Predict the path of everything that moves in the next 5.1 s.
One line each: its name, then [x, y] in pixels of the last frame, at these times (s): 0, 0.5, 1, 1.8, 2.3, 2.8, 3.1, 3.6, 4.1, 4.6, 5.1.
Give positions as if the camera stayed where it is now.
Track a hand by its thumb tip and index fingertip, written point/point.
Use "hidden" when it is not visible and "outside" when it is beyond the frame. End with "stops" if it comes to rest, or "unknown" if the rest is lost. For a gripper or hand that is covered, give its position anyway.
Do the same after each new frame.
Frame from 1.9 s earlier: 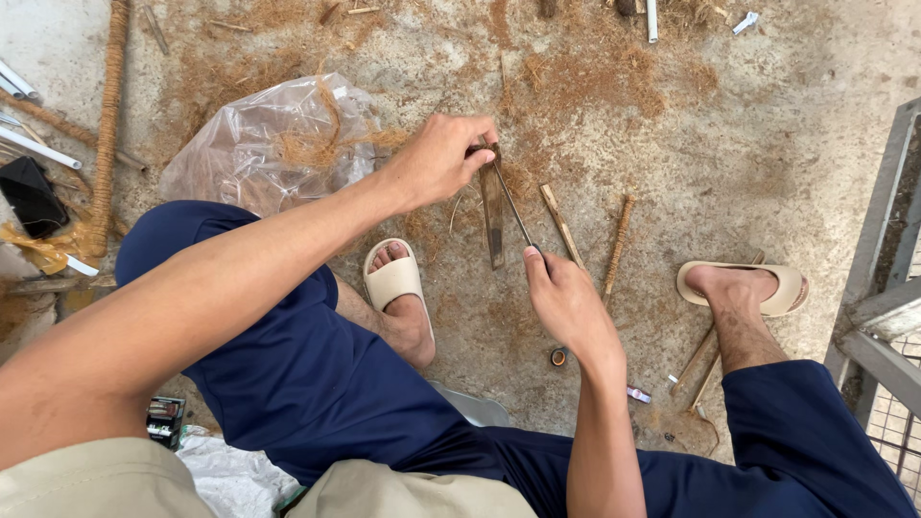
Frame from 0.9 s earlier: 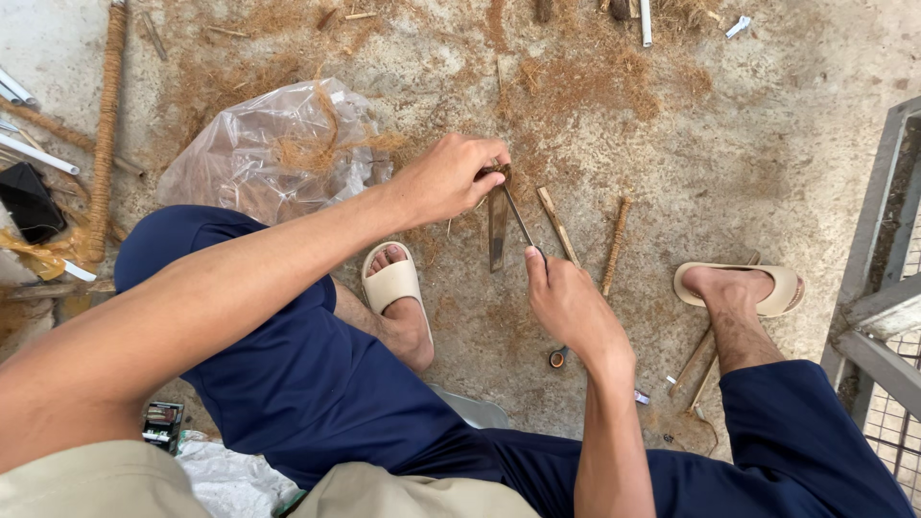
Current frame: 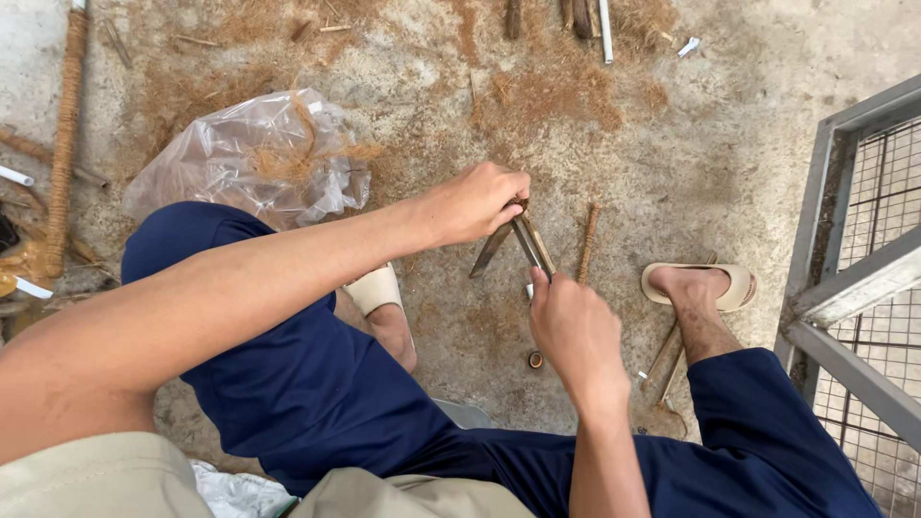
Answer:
black-handled knife: [531, 255] [527, 257] [533, 233] [539, 241] [536, 260] [522, 275] [528, 277] [527, 283] [542, 256] [547, 249] [534, 265]
dark flat bamboo strip: [498, 236] [499, 229] [500, 237] [502, 229] [505, 233] [507, 246] [511, 249] [508, 256] [507, 248] [531, 225] [521, 225]
left hand: [518, 208]/[514, 198] [507, 194]/[504, 193] [512, 198]/[507, 199] [521, 196]/[514, 193] [527, 203]/[522, 203] [535, 214]/[531, 207] [534, 215]/[525, 212] [533, 230]/[523, 222] [534, 218]/[525, 215] [539, 227]/[528, 224] [542, 219]/[536, 217]
right hand: [539, 274]/[553, 306] [523, 277]/[534, 295] [544, 238]/[572, 275] [546, 257]/[569, 285] [541, 278]/[546, 313] [516, 289]/[510, 323] [536, 286]/[523, 316] [516, 291]/[514, 312] [546, 275]/[564, 302] [563, 260]/[594, 295] [540, 271]/[558, 293]

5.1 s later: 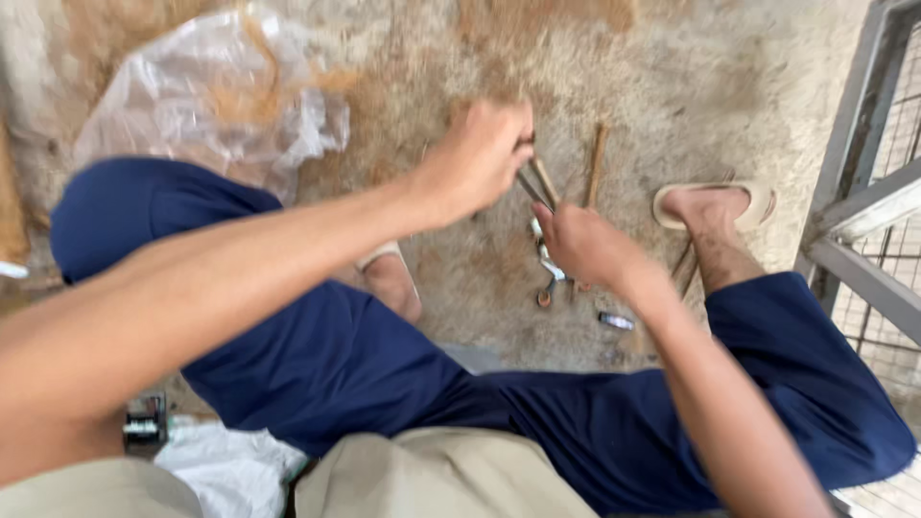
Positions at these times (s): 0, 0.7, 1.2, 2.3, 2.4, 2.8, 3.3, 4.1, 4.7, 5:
black-handled knife: [534, 194] [543, 189] [535, 192] [548, 179] [543, 195] [551, 174] [549, 193] [539, 192] [539, 212] [550, 196]
dark flat bamboo strip: [518, 148] [516, 179] [522, 167] [521, 172] [523, 175] [529, 176] [535, 174] [531, 179] [531, 184] [537, 186]
left hand: [543, 140]/[536, 137] [545, 138]/[531, 130] [539, 125]/[527, 117] [546, 140]/[537, 137] [543, 136]/[533, 131] [548, 142]/[536, 136] [550, 142]/[541, 132] [554, 151]/[548, 138] [548, 152]/[539, 139] [557, 157]/[544, 149]
right hand: [541, 202]/[561, 225] [541, 196]/[563, 233] [531, 208]/[545, 218] [545, 191]/[569, 214] [536, 204]/[551, 218] [553, 190]/[585, 222] [534, 215]/[548, 230] [528, 214]/[538, 221] [532, 228]/[550, 237] [552, 212]/[571, 231]

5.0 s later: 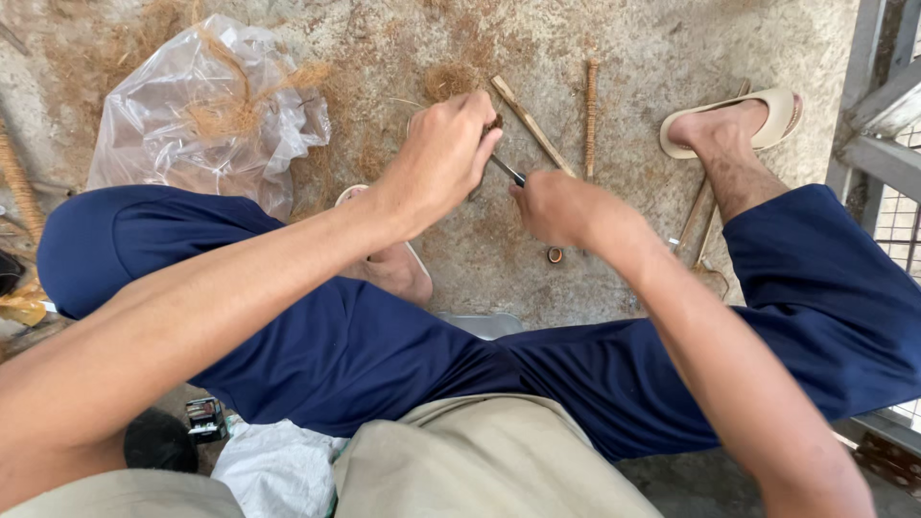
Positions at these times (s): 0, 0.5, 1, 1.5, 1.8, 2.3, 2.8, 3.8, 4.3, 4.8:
black-handled knife: [511, 173] [512, 174] [485, 207] [424, 195] [425, 189] [454, 189] [461, 206] [476, 230] outside [385, 84]
dark flat bamboo strip: [482, 165] [487, 164] [482, 171] [424, 160] [426, 156] [455, 163] [473, 179] [488, 211] outside [410, 50]
pale wooden stick: [548, 148] [548, 148] [548, 148] [548, 148] [548, 148] [548, 148] [556, 168] [563, 159] [558, 91] [490, 10]
left hand: [496, 133]/[482, 127] [492, 133]/[478, 126] [507, 156]/[501, 144] [443, 252]/[382, 198] [431, 228]/[414, 206] [445, 212]/[428, 232] [457, 223]/[432, 244] [472, 241]/[446, 264] outside/[305, 41] [384, 81]/[367, 106]
right hand: [514, 188]/[539, 203] [512, 196]/[538, 217] [473, 232]/[463, 247] [422, 208]/[402, 223] [432, 213]/[399, 218] [538, 190]/[541, 186] [562, 220]/[576, 192] [562, 208]/[571, 204] [554, 178]/[546, 179] [530, 159]/[525, 161]

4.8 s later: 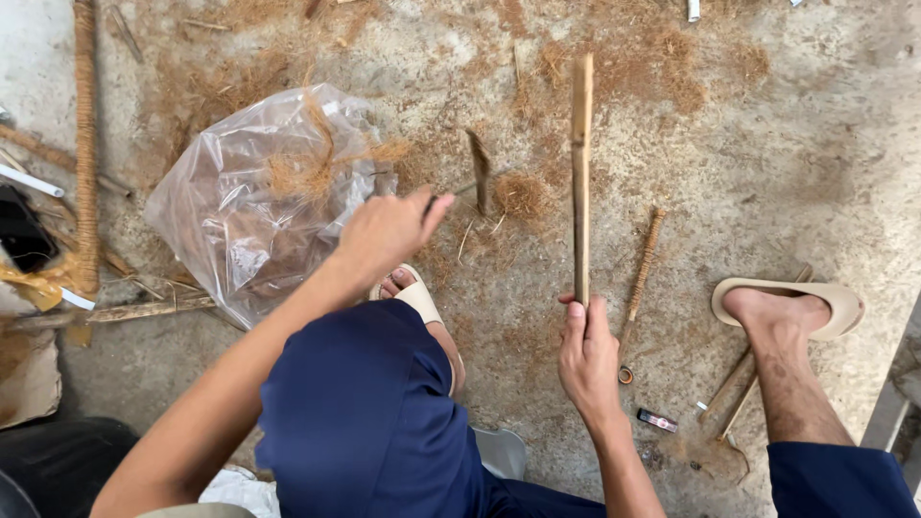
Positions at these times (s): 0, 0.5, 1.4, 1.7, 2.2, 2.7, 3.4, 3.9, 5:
black-handled knife: [446, 196] [457, 211] [476, 207] [474, 213] [477, 201] [482, 208] [477, 211] [475, 204] [486, 217]
dark flat bamboo strip: [481, 170] [495, 183] [502, 185] [496, 193] [503, 180] [504, 186] [507, 189] [507, 181] [523, 194]
pale wooden stick: [581, 194] [567, 95] [642, 123] [615, 87] [698, 146] [501, 97] [739, 156] hidden [682, 140]
left hand: [447, 198]/[421, 208] [467, 210]/[438, 221] [473, 217]/[447, 217] [477, 226]/[447, 235] [473, 215]/[447, 226] [475, 216]/[453, 226] [473, 216]/[447, 230] [475, 220]/[453, 230] [484, 214]/[465, 227]
right hand: [575, 307]/[568, 302] [596, 262]/[596, 267] [620, 206]/[614, 216] [634, 214]/[624, 233] [658, 208]/[658, 225] [590, 235]/[595, 241] [691, 210]/[697, 201] [578, 232]/[595, 239] [682, 187]/[656, 219]

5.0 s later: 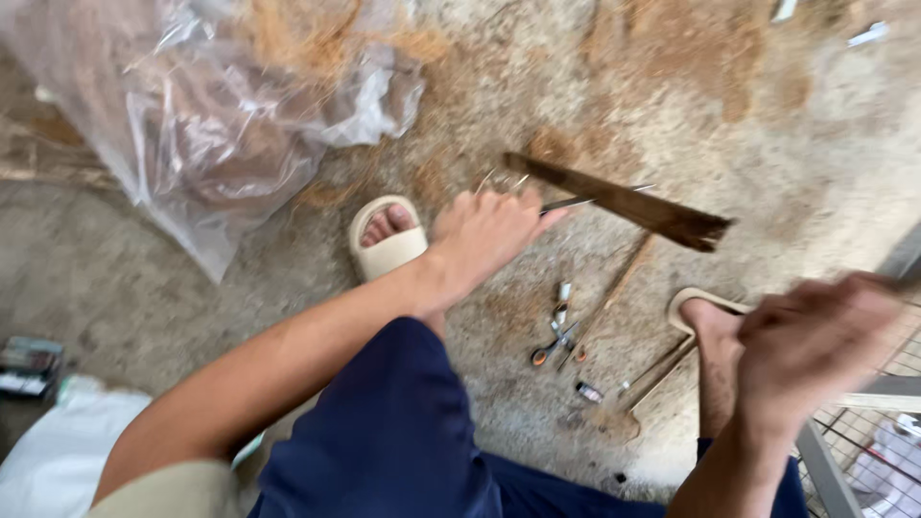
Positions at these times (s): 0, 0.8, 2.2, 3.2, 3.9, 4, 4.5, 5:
black-handled knife: [558, 204] [558, 194] [561, 191] [558, 191] [558, 200] [554, 193] [545, 179] [549, 190]
dark flat bamboo strip: [619, 200] [626, 192] [638, 194] [638, 200] [637, 215] [639, 207] [634, 184] [641, 202]
pale wooden stick: [907, 288] [875, 292] hidden [647, 138] [646, 132] [644, 126] [808, 217] [842, 314]
left hand: [563, 204]/[521, 200] [563, 215]/[518, 208] [556, 207]/[511, 203] stops
right hand: [813, 288]/[762, 302] [716, 270]/[696, 282] [695, 258]/[682, 253] [659, 243]/[653, 253] [630, 231]/[618, 246] [639, 235]/[627, 251] [700, 236]/[675, 252] [671, 252]/[658, 248]

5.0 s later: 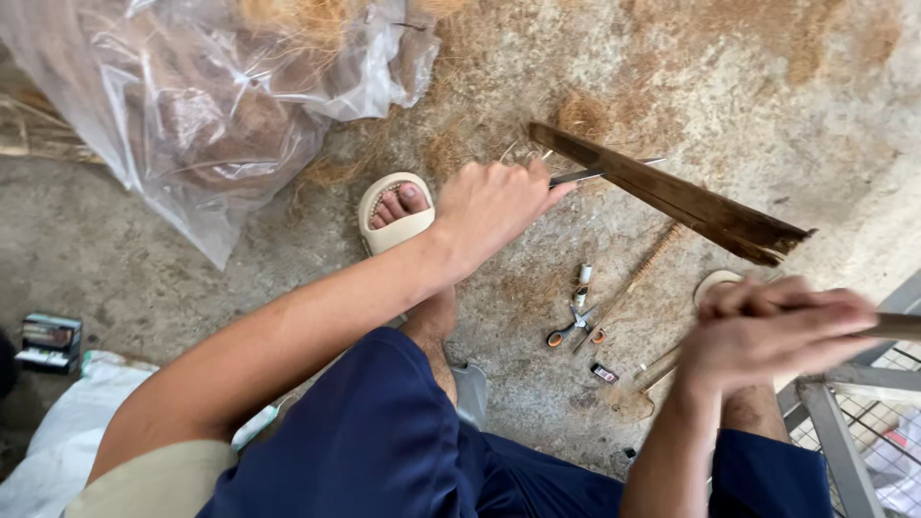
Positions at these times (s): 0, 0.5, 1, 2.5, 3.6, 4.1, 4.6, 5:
black-handled knife: [568, 177] [576, 179] [556, 173] [823, 386] [900, 409] [855, 398] outside hidden
dark flat bamboo strip: [669, 193] [673, 201] [649, 192] outside [900, 429] [885, 423] outside hidden
pale wooden stick: [892, 327] [757, 196] [655, 96] hidden hidden hidden hidden hidden
left hand: [566, 191]/[522, 184] [571, 191]/[522, 188] [566, 180]/[516, 176] [813, 420]/[677, 397] [840, 434]/[757, 424] [808, 419]/[718, 418] outside/[892, 200] unknown
right hand: [699, 248]/[684, 242] [660, 233]/[678, 215] [643, 227]/[641, 231] [834, 406]/[884, 370] [848, 429]/[850, 415] [846, 429]/[846, 402] [789, 402]/[775, 368] [733, 416]/[725, 376]

